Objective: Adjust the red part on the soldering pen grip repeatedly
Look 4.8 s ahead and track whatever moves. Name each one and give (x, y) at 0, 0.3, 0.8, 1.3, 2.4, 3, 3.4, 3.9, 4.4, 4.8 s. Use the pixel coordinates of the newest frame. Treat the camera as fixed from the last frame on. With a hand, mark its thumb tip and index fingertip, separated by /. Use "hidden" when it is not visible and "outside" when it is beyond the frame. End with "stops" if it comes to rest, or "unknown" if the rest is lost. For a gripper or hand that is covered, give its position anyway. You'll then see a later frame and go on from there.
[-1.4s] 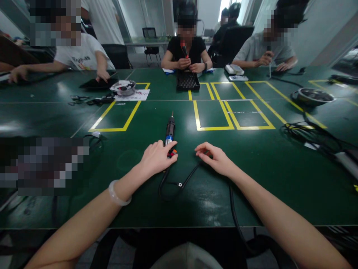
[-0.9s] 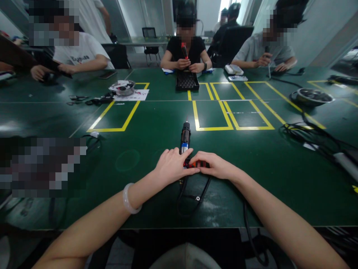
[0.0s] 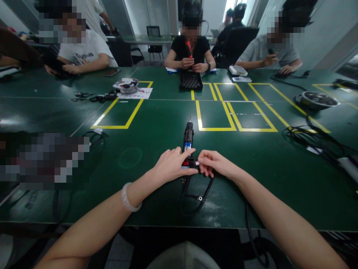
black corded soldering pen with blue label and red part: (188, 148) (188, 148) (188, 148) (188, 148) (152, 129) (120, 120) (119, 121) (132, 126) (175, 142) (189, 148)
left hand: (196, 171)/(194, 149) (196, 171)/(194, 150) (195, 171)/(194, 150) (196, 170)/(193, 150) (159, 142)/(157, 130) (130, 128)/(124, 120) (133, 130)/(123, 120) (141, 133)/(138, 126) (184, 154)/(182, 142) (199, 162)/(196, 151)
right hand: (197, 159)/(200, 163) (197, 168)/(198, 165) (195, 167)/(197, 164) (197, 168)/(194, 162) (208, 149)/(205, 149) (206, 151)/(203, 151) (204, 153)/(202, 153) (204, 151)/(201, 152) (202, 156)/(197, 153) (203, 163)/(192, 159)

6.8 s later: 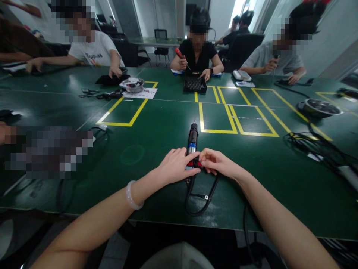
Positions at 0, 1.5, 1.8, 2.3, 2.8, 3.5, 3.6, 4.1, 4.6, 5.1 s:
black corded soldering pen with blue label and red part: (192, 149) (191, 149) (190, 149) (162, 133) (133, 120) (131, 120) (130, 120) (141, 125) (176, 140) (195, 147)
left hand: (199, 170)/(199, 153) (202, 169)/(198, 153) (196, 166)/(195, 152) (168, 148)/(167, 135) (140, 130)/(136, 121) (140, 132)/(134, 121) (140, 131)/(133, 121) (147, 136)/(145, 127) (182, 154)/(182, 142) (201, 164)/(201, 148)
right hand: (200, 163)/(201, 162) (202, 168)/(197, 160) (202, 165)/(195, 156) (212, 147)/(209, 147) (210, 148)/(207, 149) (208, 150)/(205, 151) (208, 150)/(205, 151) (207, 150)/(205, 151) (205, 155)/(200, 154) (204, 164)/(196, 161)

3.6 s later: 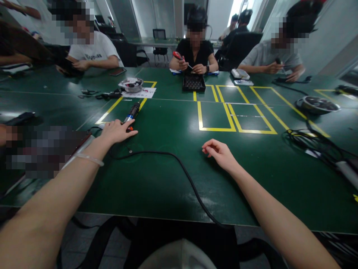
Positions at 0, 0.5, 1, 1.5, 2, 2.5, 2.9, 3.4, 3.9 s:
black corded soldering pen with blue label and red part: (129, 120) (140, 124) (175, 138) (193, 145) stops
left hand: (138, 130)/(132, 120) (146, 134)/(144, 126) (181, 151)/(180, 140) (199, 161)/(199, 145) (196, 165)/(199, 147) (197, 163)/(199, 149) (198, 162)/(199, 159) stops
right hand: (205, 148)/(203, 149) (205, 148)/(203, 148) (202, 152)/(198, 151) (202, 161)/(194, 159) (198, 158)/(202, 162) (199, 155)/(204, 161) (199, 153)/(204, 159) (199, 154)/(202, 158) (199, 158)/(200, 157)

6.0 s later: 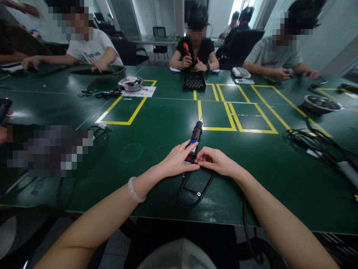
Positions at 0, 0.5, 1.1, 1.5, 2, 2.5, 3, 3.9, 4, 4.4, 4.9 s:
black corded soldering pen with blue label and red part: (194, 145) (194, 145) (194, 144) (168, 131) (126, 117) (125, 116) (151, 128) (191, 144) stops
left hand: (199, 168)/(198, 144) (200, 168)/(198, 144) (200, 165)/(201, 144) (176, 147)/(174, 131) (139, 123)/(128, 113) (133, 123)/(127, 114) (159, 137)/(155, 127) (193, 166)/(195, 147) stops
right hand: (199, 164)/(199, 162) (198, 164)/(199, 162) (205, 156)/(198, 149) (210, 146)/(206, 141) (210, 145)/(206, 142) (208, 146)/(205, 145) (208, 145)/(204, 142) (197, 160)/(198, 160) (197, 157)/(200, 159) (197, 156)/(200, 159) (196, 163)/(198, 161)

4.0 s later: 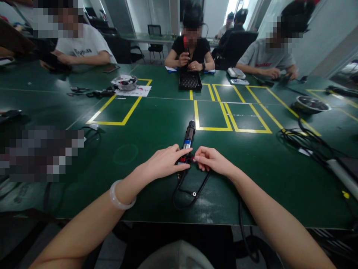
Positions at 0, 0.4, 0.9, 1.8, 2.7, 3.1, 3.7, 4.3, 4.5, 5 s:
black corded soldering pen with blue label and red part: (187, 145) (187, 145) (187, 145) (187, 145) (186, 145) (187, 145) (188, 146) (175, 135) (154, 127) (114, 116)
left hand: (188, 166)/(192, 149) (188, 165)/(192, 149) (188, 165)/(192, 149) (189, 165)/(192, 148) (189, 168)/(193, 149) (188, 168)/(193, 149) (193, 167)/(192, 147) (176, 151)/(177, 135) (159, 140)/(156, 126) (124, 124)/(115, 113)
right hand: (193, 158)/(196, 160) (193, 157)/(197, 160) (193, 164)/(194, 162) (193, 163)/(194, 160) (193, 164)/(195, 161) (192, 164)/(194, 162) (195, 163)/(193, 159) (200, 153)/(195, 145) (203, 148)/(200, 142) (200, 150)/(197, 146)

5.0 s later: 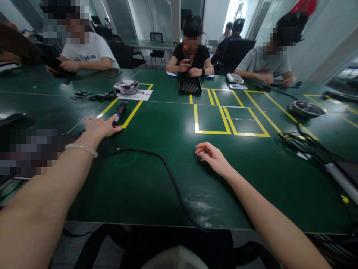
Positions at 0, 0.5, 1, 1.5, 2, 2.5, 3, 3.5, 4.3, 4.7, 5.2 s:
black corded soldering pen with blue label and red part: (116, 120) (117, 119) (141, 126) (180, 143) (186, 146) (186, 147) (186, 146) (186, 146) (187, 146) (187, 145) (180, 139)
left hand: (125, 127)/(117, 116) (128, 126)/(116, 116) (147, 132)/(143, 125) (185, 157)/(185, 145) (192, 167)/(193, 152) (193, 168)/(192, 153) (190, 161)/(190, 161) (192, 168)/(189, 146) (193, 171)/(189, 146) (195, 166)/(191, 145) (182, 157)/(182, 139)
right hand: (200, 153)/(196, 149) (197, 155)/(195, 152) (200, 151)/(196, 150) (193, 162)/(187, 156) (191, 163)/(190, 158) (193, 155)/(195, 160) (193, 154)/(196, 159) (193, 163)/(195, 162) (191, 163)/(194, 161) (198, 164)/(191, 157) (204, 149)/(201, 144)

